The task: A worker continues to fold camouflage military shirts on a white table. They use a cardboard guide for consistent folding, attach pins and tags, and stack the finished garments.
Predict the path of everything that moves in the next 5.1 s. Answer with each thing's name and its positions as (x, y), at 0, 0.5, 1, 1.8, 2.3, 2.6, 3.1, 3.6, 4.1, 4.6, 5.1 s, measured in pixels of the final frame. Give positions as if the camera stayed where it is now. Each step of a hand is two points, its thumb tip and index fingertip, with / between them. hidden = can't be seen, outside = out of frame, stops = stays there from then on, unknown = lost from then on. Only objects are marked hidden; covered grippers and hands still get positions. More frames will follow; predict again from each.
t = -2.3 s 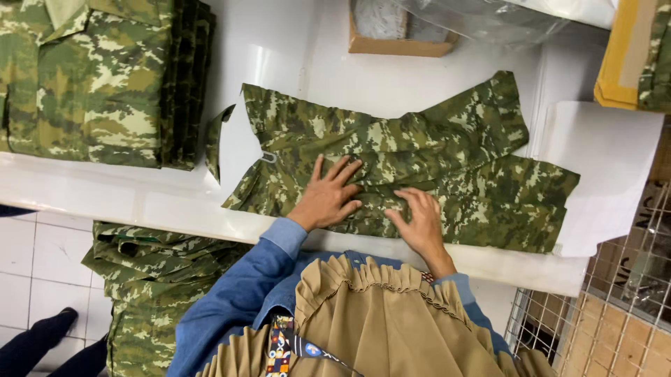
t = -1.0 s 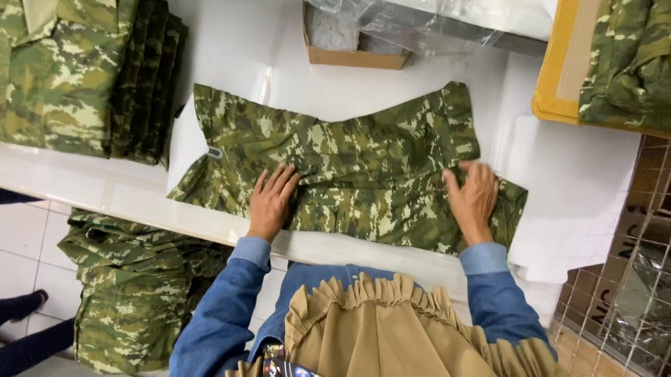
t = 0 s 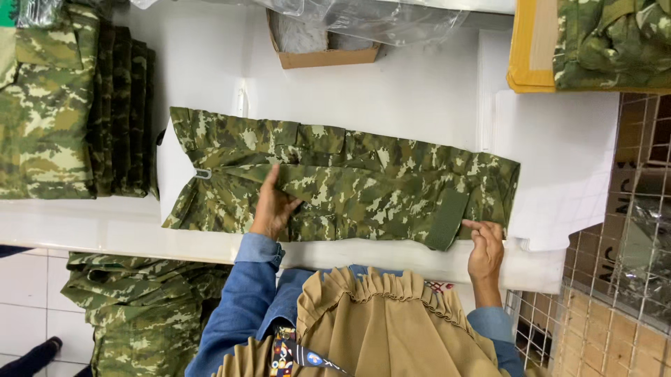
camouflage shirt with white cardboard insert: (335, 183) (337, 184) (334, 180) (328, 177) (328, 176) (331, 168) (339, 175) (342, 181) (341, 178) (337, 176) (342, 177)
left hand: (264, 170)/(283, 178) (272, 197)/(279, 188) (280, 211)/(276, 204) (244, 186)/(262, 182) (243, 172)/(259, 171) (273, 163)/(236, 148) (348, 182)/(340, 152) (359, 199)/(355, 164) (359, 224)/(363, 191) (381, 252)/(382, 226) (367, 189)/(350, 163)
right hand: (476, 228)/(465, 224) (489, 193)/(488, 203) (437, 192)/(455, 178) (307, 126)/(321, 145) (282, 129)/(307, 141) (324, 175)/(324, 149) (414, 152)/(410, 143) (495, 298)/(495, 310) (441, 203)/(452, 215) (358, 191)/(365, 168) (507, 196)/(506, 190)

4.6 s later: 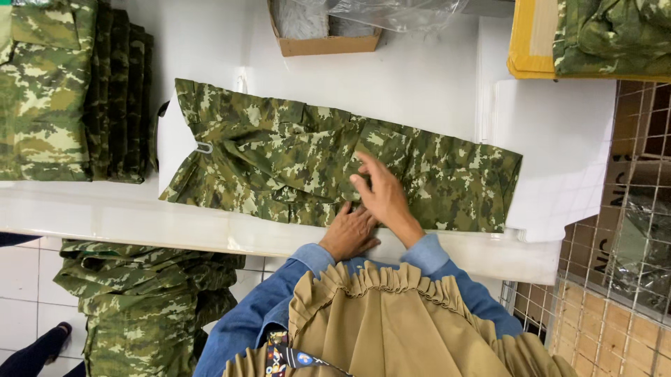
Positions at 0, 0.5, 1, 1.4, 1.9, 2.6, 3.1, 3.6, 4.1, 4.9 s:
camouflage shirt with white cardboard insert: (335, 168) (341, 168) (344, 173) (344, 173) (335, 177) (222, 149) (233, 152) (248, 137) (270, 162) (276, 163)
left hand: (378, 244)/(380, 219) (365, 180)/(349, 153) (367, 190)/(367, 164) (369, 193)/(369, 165) (347, 200)/(343, 165) (228, 102)/(212, 107) (281, 202)/(289, 202) (244, 223)/(254, 238) (259, 237)/(264, 250) (228, 151)/(220, 151)
right hand: (357, 182)/(364, 159) (505, 190)/(503, 184) (567, 233)/(561, 237) (527, 291)/(553, 280) (483, 207)/(496, 212) (149, 156)/(164, 160) (328, 123)/(340, 141) (336, 166)/(343, 181) (332, 213)/(337, 192) (273, 203)/(260, 167)

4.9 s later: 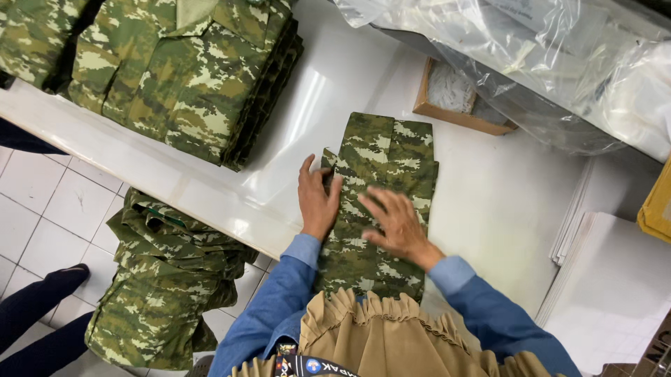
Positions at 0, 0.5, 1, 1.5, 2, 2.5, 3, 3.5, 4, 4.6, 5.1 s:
left hand: (339, 182)/(328, 176) (330, 158)/(332, 153) (330, 158)/(332, 158) (356, 183)/(341, 159) (357, 184)/(345, 163) (359, 183)/(346, 174) (378, 175)/(362, 175) (388, 157)/(358, 179) (341, 153)/(339, 156) (334, 155)/(333, 167) (339, 159)/(341, 174)
right hand: (361, 245)/(358, 205) (338, 153)/(341, 147) (339, 159)/(341, 150) (362, 178)/(369, 147) (364, 180)/(373, 148) (365, 179)/(375, 147) (366, 181)/(365, 151) (376, 193)/(397, 190) (394, 167)/(406, 171) (364, 159)/(382, 168) (381, 166)/(390, 160)

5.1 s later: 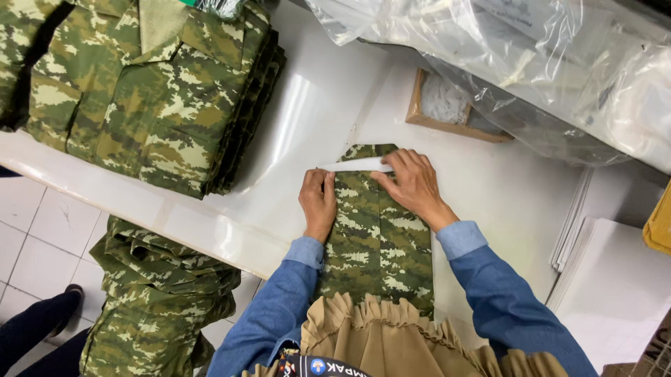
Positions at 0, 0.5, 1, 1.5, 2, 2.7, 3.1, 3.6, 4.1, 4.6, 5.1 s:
left hand: (331, 177)/(333, 191) (337, 185)/(332, 168) (323, 189)/(328, 178) (329, 190)/(329, 178) (331, 179)/(328, 178) (337, 194)/(333, 178) (333, 187)/(328, 185) (334, 182)/(330, 187) (334, 179)/(331, 184) stops
right hand: (375, 182)/(384, 175) (343, 187)/(345, 170) (343, 186)/(346, 171) (341, 186)/(348, 181) (340, 183)/(345, 180) (339, 183)/(348, 181) (338, 182)/(346, 182) (419, 125)/(419, 124) (429, 101)/(432, 105) (337, 173)/(333, 169) (335, 165)/(336, 167)

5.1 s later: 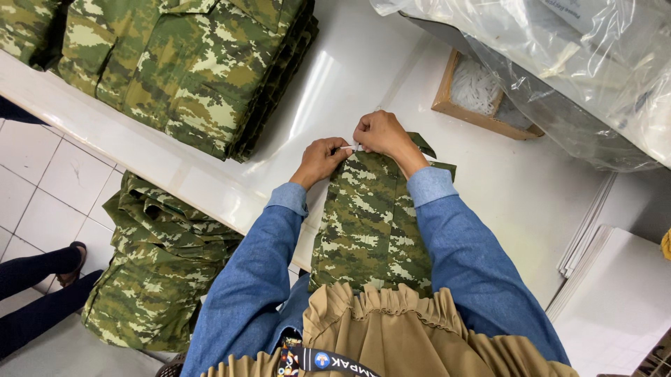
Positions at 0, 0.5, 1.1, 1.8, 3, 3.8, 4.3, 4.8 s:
clear plastic clip: (354, 148) (352, 151) (348, 154) (342, 156) stops
clear plastic clip: hidden hidden hidden hidden (495, 118) (435, 157) (430, 168) (432, 168)
left hand: (353, 156)/(352, 157) (352, 156)/(351, 159) (381, 158)/(387, 142) (432, 172)/(429, 167) (432, 167)/(424, 169) (432, 168)/(424, 171) (433, 166)/(426, 168) (358, 223)/(320, 201)
right hand: (356, 141)/(357, 143) (357, 145)/(355, 147) (444, 174)/(451, 163) (442, 174)/(440, 174) (477, 124)/(475, 127) (436, 159)/(435, 156) (433, 163)/(433, 164) (444, 220)/(446, 205)

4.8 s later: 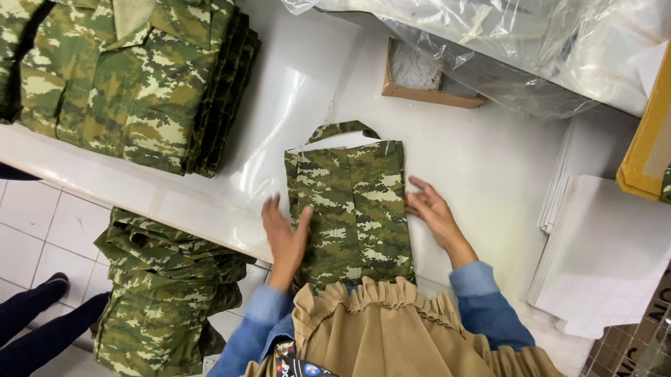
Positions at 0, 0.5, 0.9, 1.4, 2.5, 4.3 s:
camouflage shirt with white cardboard insert: (349, 209) (325, 195) (325, 181) (328, 183) (330, 191) hidden
left hand: (317, 212)/(284, 199) (353, 275)/(354, 268) (283, 192)/(291, 189) (311, 103)/(315, 88) (284, 206)/(270, 195) (439, 314)/(445, 295)
right hand: (405, 196)/(409, 183) (321, 264)/(318, 229) (353, 184)/(358, 175) (342, 179)/(345, 182) (346, 172)/(361, 145) outside

